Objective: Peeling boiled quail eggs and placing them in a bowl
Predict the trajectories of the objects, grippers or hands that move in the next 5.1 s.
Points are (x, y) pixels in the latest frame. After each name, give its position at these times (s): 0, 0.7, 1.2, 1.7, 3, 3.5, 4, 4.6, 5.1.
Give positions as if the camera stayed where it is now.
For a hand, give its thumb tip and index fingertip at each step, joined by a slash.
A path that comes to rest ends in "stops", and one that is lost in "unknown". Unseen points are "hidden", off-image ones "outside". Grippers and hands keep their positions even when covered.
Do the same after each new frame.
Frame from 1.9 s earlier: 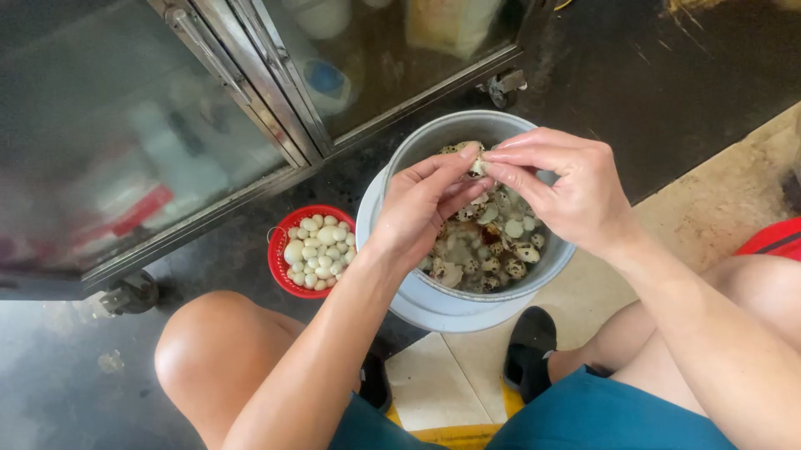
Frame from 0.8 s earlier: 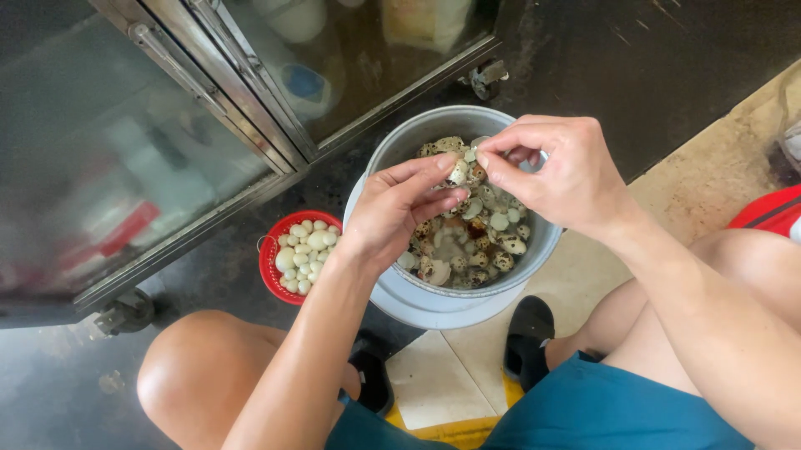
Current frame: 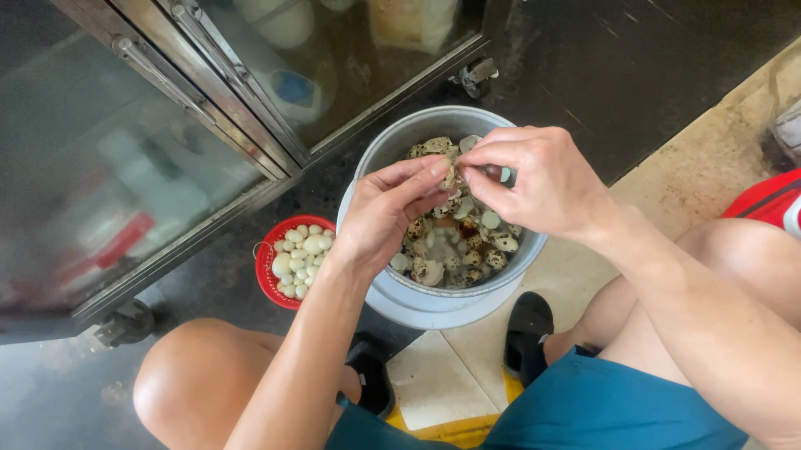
speckled quail egg: (447, 174) (450, 174) (440, 166) (439, 167) (434, 178) (434, 163) (425, 168) (393, 165) hidden
left hand: (445, 162)/(445, 156) (443, 171)/(442, 153) (430, 163)/(432, 138) (444, 168)/(438, 153) (453, 185)/(442, 161) (467, 186)/(447, 143) (427, 154)/(422, 125) (379, 148)/(391, 124) (307, 164)/(310, 149)
right hand: (464, 167)/(453, 167) (467, 164)/(458, 165) (469, 158)/(468, 157) (466, 168)/(454, 167) (455, 172)/(445, 174) (466, 162)/(456, 162) (469, 155)/(459, 151) (487, 133)/(483, 127) (473, 216)/(463, 215)

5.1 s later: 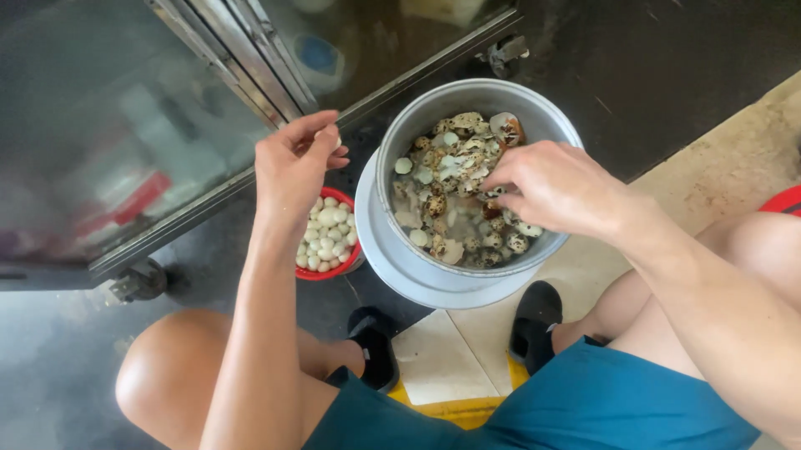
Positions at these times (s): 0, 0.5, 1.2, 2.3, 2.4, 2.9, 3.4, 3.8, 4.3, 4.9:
brown-blotched quail egg: hidden hidden (470, 178) (463, 152) (462, 156) (469, 156) (468, 155) (469, 158) (472, 156) (474, 155)
left hand: (331, 130)/(334, 115) (307, 238)/(307, 226) (380, 115)/(387, 103) (451, 141)/(466, 136) (451, 142)/(467, 136) (456, 150)/(472, 141) (458, 146)/(464, 136) (463, 148)/(467, 144) (461, 153)/(471, 134) (465, 157)/(471, 135)
right hand: (499, 195)/(487, 194) (508, 216)/(517, 205) (465, 201)/(473, 173) (480, 151)/(473, 141) (478, 154)/(472, 142) (491, 137)/(491, 133) (488, 146)/(481, 140) (487, 155)/(481, 153) (501, 137)/(497, 138) (494, 143)/(489, 146)

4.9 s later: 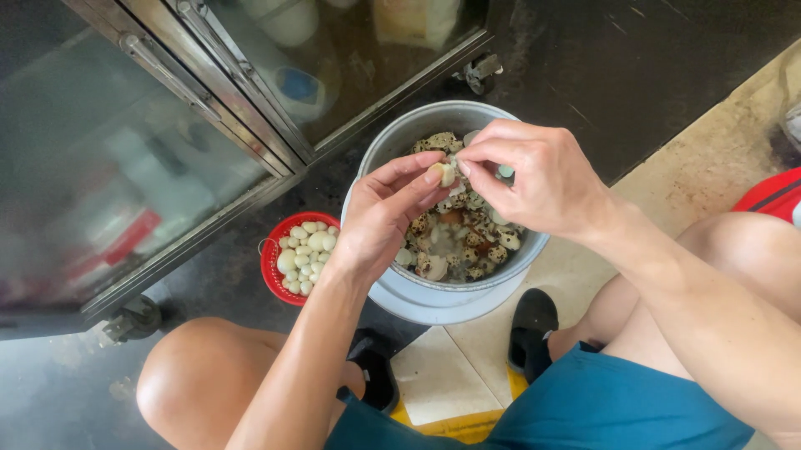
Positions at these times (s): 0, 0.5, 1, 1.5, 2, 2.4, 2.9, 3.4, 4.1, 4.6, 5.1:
brown-blotched quail egg: (444, 174) (444, 174) (432, 168) (419, 170) (428, 179) (431, 176) (428, 170) (431, 175) (426, 176) (429, 181) (433, 180)
left hand: (435, 177)/(441, 155) (436, 177)/(442, 156) (424, 169)/(440, 150) (450, 180)/(434, 148) (448, 187)/(440, 165) (454, 183)/(441, 157) (449, 182)/(432, 147) (454, 183)/(440, 155) stops
right hand: (461, 162)/(457, 165) (461, 171)/(453, 168) (466, 161)/(463, 162) (458, 169)/(447, 169) (452, 179)/(440, 174) (454, 169)/(450, 173) (449, 174)/(437, 165) (453, 169)/(448, 170) (450, 175)/(442, 169) (455, 176)/(451, 180) (458, 174)/(449, 177)

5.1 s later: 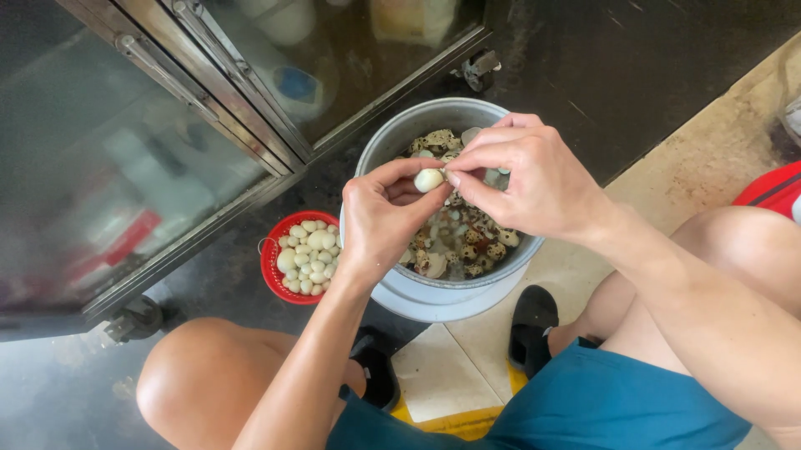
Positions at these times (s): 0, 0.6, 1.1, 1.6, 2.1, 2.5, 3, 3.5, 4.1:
brown-blotched quail egg: (429, 180) (423, 168) (427, 176) (428, 177) (428, 174) (402, 158) (430, 166) (434, 172) (446, 209)
left hand: (452, 187)/(441, 162) (450, 182)/(431, 145) (445, 188)/(435, 156) (450, 190)/(437, 154) (455, 187)/(441, 151) (417, 163)/(405, 134) (439, 169)/(435, 147) (445, 175)/(437, 154) (457, 215)/(461, 195)
right hand: (454, 174)/(446, 177) (459, 161)/(451, 164) (445, 180)/(436, 170) (450, 174)/(443, 176) (462, 171)/(459, 168) (477, 160)/(475, 160) (460, 167)/(451, 161) (455, 171)/(452, 173) (495, 181)/(482, 181)

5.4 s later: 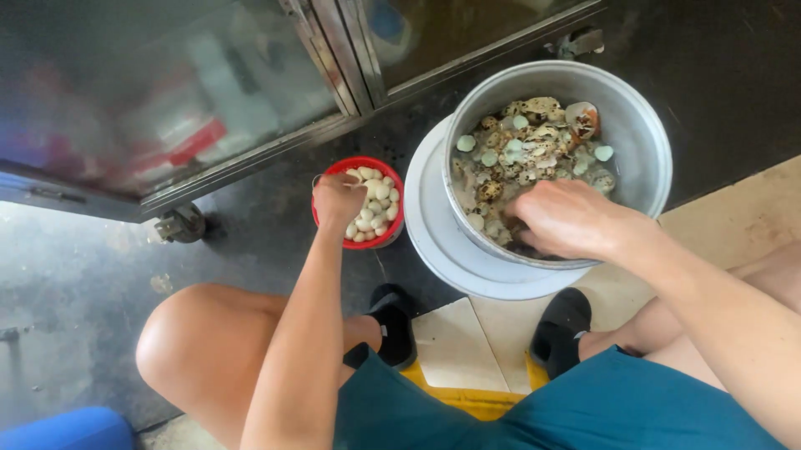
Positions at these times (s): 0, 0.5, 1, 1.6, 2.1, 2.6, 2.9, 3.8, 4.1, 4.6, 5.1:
speckled quail egg: hidden (531, 181) (534, 176) (543, 156) (541, 155) (548, 147) (569, 142) (553, 116) (544, 115) (553, 132) (564, 130)
left hand: (365, 190)/(357, 182) (402, 257)/(398, 270) (575, 338)/(555, 340) (600, 335)/(586, 334) (593, 331)/(588, 333) (612, 331)/(602, 317) (689, 332)/(678, 319) (549, 92)/(556, 114) (538, 88)/(542, 123) (548, 107)/(548, 134) (554, 118)/(562, 108)
right hand: (527, 242)/(534, 233) (533, 200)/(522, 180) (523, 196)/(531, 174) (537, 171)/(533, 148) (537, 170)/(530, 144) (539, 161)/(532, 144) (558, 157)/(558, 136) (566, 107)/(565, 104) (571, 104)/(552, 107) (577, 117)/(568, 123) (602, 108)/(592, 111)

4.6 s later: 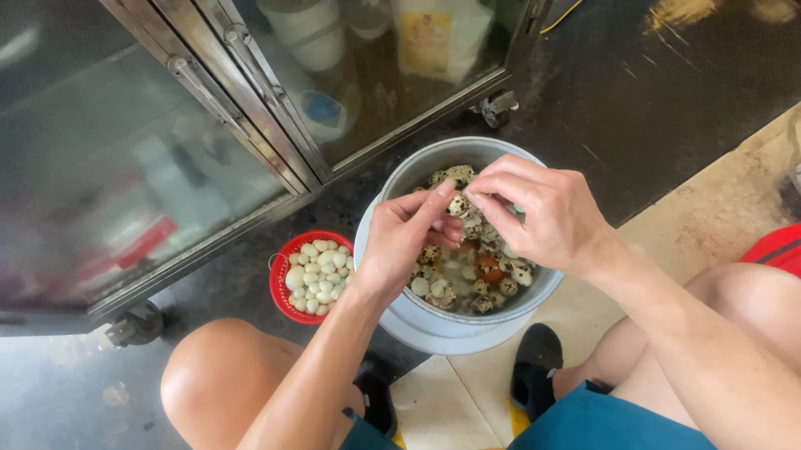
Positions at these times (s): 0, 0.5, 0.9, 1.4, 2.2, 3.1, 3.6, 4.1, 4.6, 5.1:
speckled quail egg: (459, 205) (466, 203) (463, 202) (463, 200) (451, 199) (443, 197) (448, 208) stops
left hand: (451, 185)/(460, 204) (455, 196)/(463, 183) (454, 195)/(455, 180) (458, 199)/(455, 181) (451, 200)/(445, 177) (464, 213)/(445, 178) (469, 217)/(455, 191) (468, 219)/(458, 195) (471, 223)/(456, 186) (473, 221)/(454, 189)
right hand: (473, 193)/(467, 198) (492, 183)/(485, 186) (479, 198)/(469, 199) (485, 192)/(476, 195) (477, 202)/(463, 201) (484, 201)/(468, 195) (470, 206)/(457, 205) (473, 205)/(465, 210) (476, 207)/(466, 204) (474, 207)/(467, 211)

